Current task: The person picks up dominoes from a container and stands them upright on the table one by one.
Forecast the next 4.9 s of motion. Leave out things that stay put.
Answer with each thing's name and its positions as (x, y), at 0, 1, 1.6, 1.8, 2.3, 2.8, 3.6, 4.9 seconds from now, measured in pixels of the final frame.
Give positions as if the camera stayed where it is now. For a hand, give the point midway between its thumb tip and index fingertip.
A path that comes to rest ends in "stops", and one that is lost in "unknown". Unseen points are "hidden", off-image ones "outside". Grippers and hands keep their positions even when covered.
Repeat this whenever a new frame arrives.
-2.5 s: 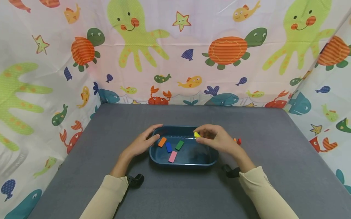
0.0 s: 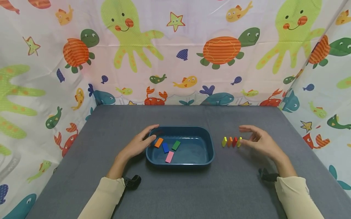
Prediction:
green domino: (175, 145) (175, 145) (175, 145) (175, 145) (175, 145) (175, 145) (175, 147) (180, 138)
right hand: (239, 134) (200, 134) (181, 130) (176, 132) (175, 138) (175, 143) (176, 146) (180, 139)

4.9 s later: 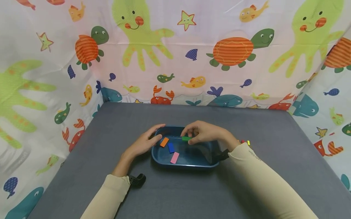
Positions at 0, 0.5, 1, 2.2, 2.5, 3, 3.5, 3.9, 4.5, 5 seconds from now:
green domino: (186, 139) (208, 128) (240, 126) (253, 146) stops
right hand: (186, 140) (208, 130) (239, 129) (252, 147) (253, 144) (234, 126) (186, 136) (177, 146) (175, 155) (174, 157)

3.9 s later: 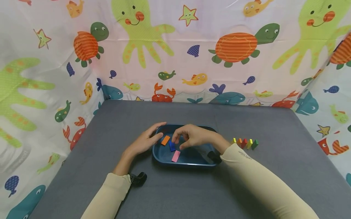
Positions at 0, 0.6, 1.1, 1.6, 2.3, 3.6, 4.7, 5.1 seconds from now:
pink domino: (175, 156) (175, 157) (175, 157) (175, 157) (179, 148) (265, 133) (262, 144) (260, 144)
right hand: (178, 145) (176, 153) (176, 156) (176, 157) (181, 150) (263, 136) (260, 145) (256, 127)

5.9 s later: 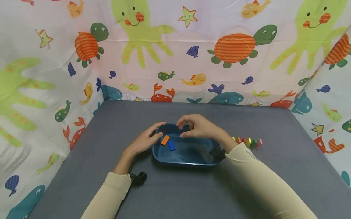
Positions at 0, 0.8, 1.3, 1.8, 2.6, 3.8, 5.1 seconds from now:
blue domino: (172, 145) (170, 146) (170, 147) (170, 147) (171, 146) (228, 122) (269, 144)
right hand: (180, 131) (171, 144) (172, 147) (171, 148) (174, 146) (228, 125) (267, 145)

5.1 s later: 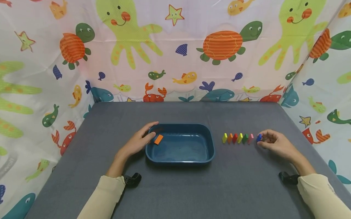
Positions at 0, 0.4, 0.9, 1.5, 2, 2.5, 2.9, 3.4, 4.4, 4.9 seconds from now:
right hand: (258, 140) (255, 140) (255, 139) (254, 131) (223, 120) (179, 124) (166, 135) (160, 141) (164, 141) (163, 142)

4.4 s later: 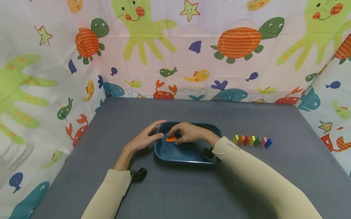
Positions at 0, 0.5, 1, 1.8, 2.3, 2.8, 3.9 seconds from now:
orange domino: (171, 139) (171, 140) (171, 142) (179, 137) (214, 123) (265, 117) (276, 143)
right hand: (173, 139) (172, 140) (171, 142) (180, 138) (214, 125) (263, 121) (274, 144)

